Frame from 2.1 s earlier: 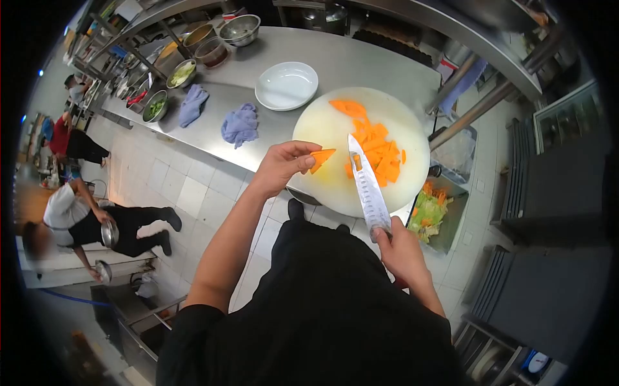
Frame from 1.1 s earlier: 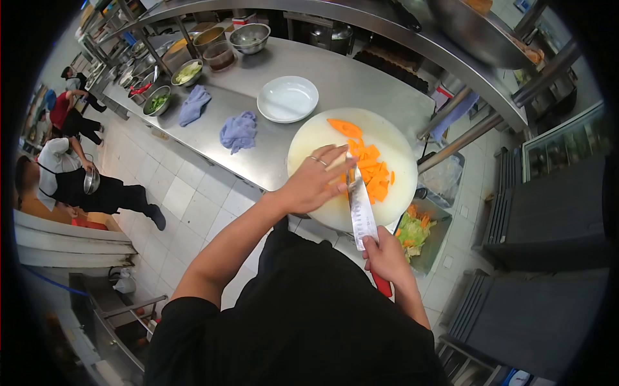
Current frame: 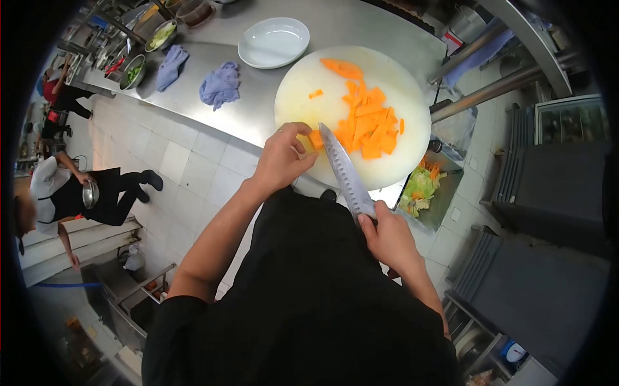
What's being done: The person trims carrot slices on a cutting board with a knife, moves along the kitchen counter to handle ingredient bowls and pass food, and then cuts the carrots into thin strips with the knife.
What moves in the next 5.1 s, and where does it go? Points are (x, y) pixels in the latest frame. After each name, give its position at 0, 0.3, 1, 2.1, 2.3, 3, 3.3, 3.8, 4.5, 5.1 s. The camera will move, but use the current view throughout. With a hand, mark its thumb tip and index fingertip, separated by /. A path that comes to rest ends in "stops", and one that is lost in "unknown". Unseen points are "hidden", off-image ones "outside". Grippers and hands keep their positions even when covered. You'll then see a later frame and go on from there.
chef's knife with red handle: (352, 183) (356, 181) (345, 181) (344, 180) (341, 181) (347, 185) (347, 184) (341, 178) stops
right hand: (363, 216)/(376, 217) (367, 211)/(380, 211) (359, 215)/(373, 214) (358, 213)/(371, 215) (353, 215)/(366, 217) (357, 214)/(370, 218) (357, 214)/(371, 216) (350, 207)/(362, 208) (355, 210)/(367, 212) (353, 213)/(366, 214)

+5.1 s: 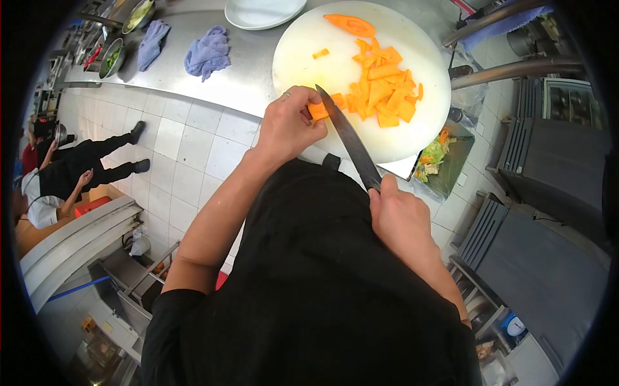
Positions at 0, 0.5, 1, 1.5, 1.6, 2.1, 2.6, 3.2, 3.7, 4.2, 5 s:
chef's knife with red handle: (356, 152) (376, 141) (362, 156) (362, 157) (362, 157) (358, 153) (373, 158) (380, 166) (366, 178) stops
carved carrot wedge: (320, 110) (326, 106) (320, 109) (320, 110) (320, 110) (319, 110) (330, 102) (330, 124) (328, 123) (333, 122) (334, 122)
left hand: (320, 119)/(315, 101) (318, 120)/(312, 103) (319, 119)/(313, 101) (319, 119)/(313, 101) (318, 119)/(314, 101) (320, 119)/(315, 101) (329, 123)/(320, 94) (323, 114)/(315, 100) (320, 116)/(312, 121) stops
right hand: (372, 192)/(386, 194) (386, 185)/(398, 190) (378, 192)/(392, 193) unknown

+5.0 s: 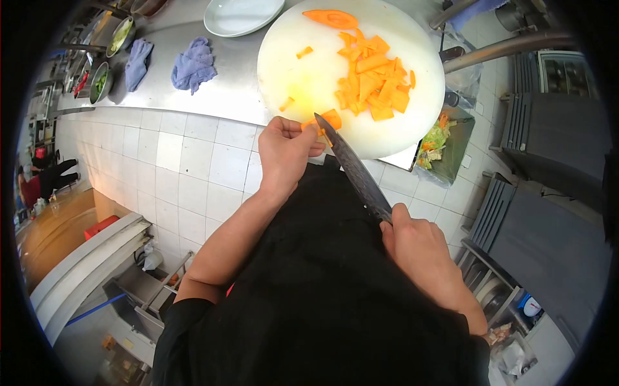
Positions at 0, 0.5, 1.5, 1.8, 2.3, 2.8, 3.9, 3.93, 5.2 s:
chef's knife with red handle: (361, 179) (359, 177) (379, 167) (365, 175) (364, 175) (364, 175) (361, 171) (361, 171) (375, 163)
right hand: (385, 224)/(400, 224) (389, 231)/(398, 228) (392, 218)/(407, 219) (384, 212)/(397, 215) (384, 211)/(397, 214) (385, 211)/(397, 213) (379, 205)/(391, 208) (379, 205)/(391, 208) (386, 198)/(392, 208)

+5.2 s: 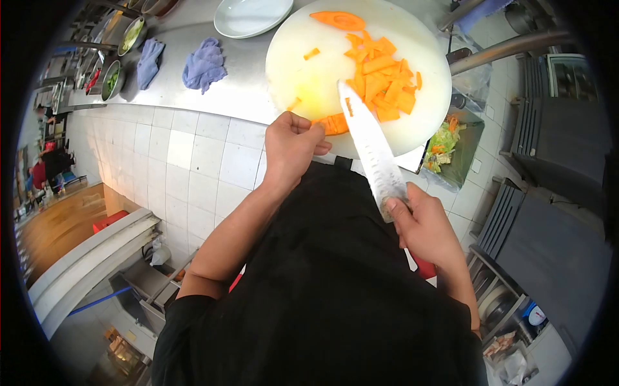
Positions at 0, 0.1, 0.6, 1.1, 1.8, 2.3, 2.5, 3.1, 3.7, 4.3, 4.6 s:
chef's knife with red handle: (379, 164) (375, 166) (394, 152) (376, 166) (373, 168) (372, 168) (372, 168) (387, 140) (336, 150) (378, 129) (366, 132)
carved carrot wedge: (333, 124) (331, 125) (338, 125) (329, 122) (329, 126) (328, 125) (329, 124) (282, 77) (241, 7) (249, 12) (253, 10)
left hand: (320, 123)/(312, 125) (321, 123)/(311, 124) (326, 126)/(314, 117) (334, 131)/(317, 114) (333, 134)/(317, 118) (334, 133)/(317, 117) (335, 133)/(318, 117) (279, 81)/(285, 65) (224, 9)/outside outside outside
right hand: (390, 199)/(396, 209) (385, 206)/(396, 210) (408, 192)/(421, 196) (397, 207)/(411, 206) (398, 212)/(410, 213) (399, 210)/(411, 213) (399, 211)/(411, 213) (402, 184)/(414, 188) (360, 173)/(372, 166) (391, 163)/(405, 164) (380, 175)/(394, 175)

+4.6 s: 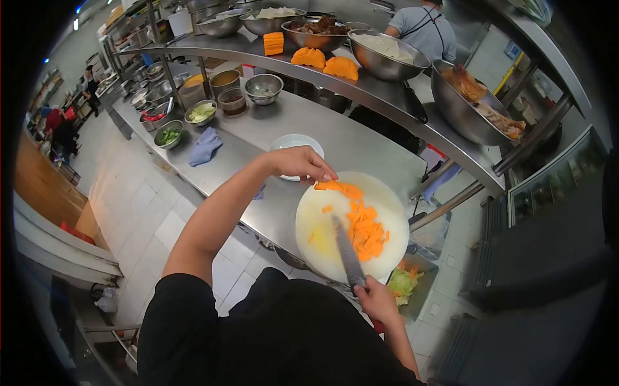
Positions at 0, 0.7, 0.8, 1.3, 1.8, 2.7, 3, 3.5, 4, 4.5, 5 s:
chef's knife with red handle: (351, 262) (351, 259) (347, 260) (383, 255) (344, 255) (338, 259) (329, 265) (320, 259) (316, 259) (315, 258) (312, 253)
carved carrot wedge: (327, 185) (321, 192) (323, 193) (316, 189) (324, 197) (315, 223) (308, 220) (296, 220) stops
left hand: (328, 178)/(333, 178) (322, 190)/(326, 189) (319, 196)/(325, 191) (347, 218)/(353, 192) (319, 199)/(324, 191) (314, 228)/(316, 227) (305, 216)/(302, 210) (300, 215)/(293, 219) stops
right hand: (356, 285)/(363, 288) (345, 276)/(346, 279) (340, 275)/(340, 277) (365, 272)/(363, 277) (338, 279)/(340, 283) (334, 278)/(341, 283) (329, 282)/(336, 289) (323, 277)/(332, 282) (321, 276)/(331, 281) (318, 275)/(328, 281) (312, 270)/(323, 277)

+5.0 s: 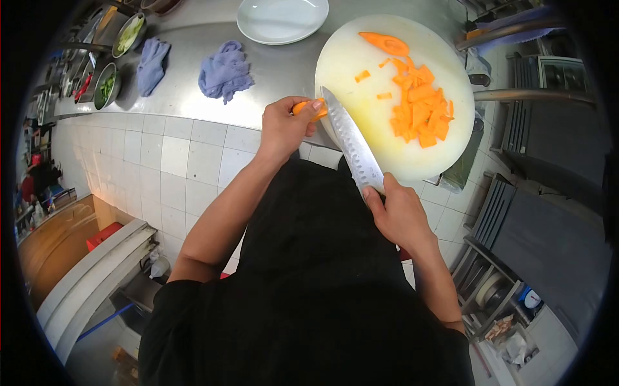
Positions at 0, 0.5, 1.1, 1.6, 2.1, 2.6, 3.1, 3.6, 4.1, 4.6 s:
chef's knife with red handle: (360, 157) (367, 160) (365, 159) (365, 159) (360, 154) (357, 154) (363, 159) (359, 151) (364, 158) (375, 146)
carved carrot wedge: (311, 108) (315, 107) (314, 107) (314, 107) (313, 108) (313, 107) (312, 108) (312, 110) (306, 104) (323, 61)
left hand: (319, 99)/(315, 103) (319, 99)/(314, 103) (320, 98)/(314, 103) (320, 98)/(315, 103) (319, 99)/(315, 102) (319, 99)/(315, 102) (319, 99)/(314, 103) (319, 100)/(314, 104) (294, 86)/(314, 91) (328, 70)/(342, 55)
right hand: (368, 187)/(383, 190) (377, 192)/(390, 195) (377, 193)/(391, 196) (376, 191)/(390, 194) (368, 181)/(381, 185) (363, 184)/(372, 192) (373, 188)/(386, 192) (373, 183)/(387, 184) (383, 192)/(398, 194) (394, 185)/(406, 186)

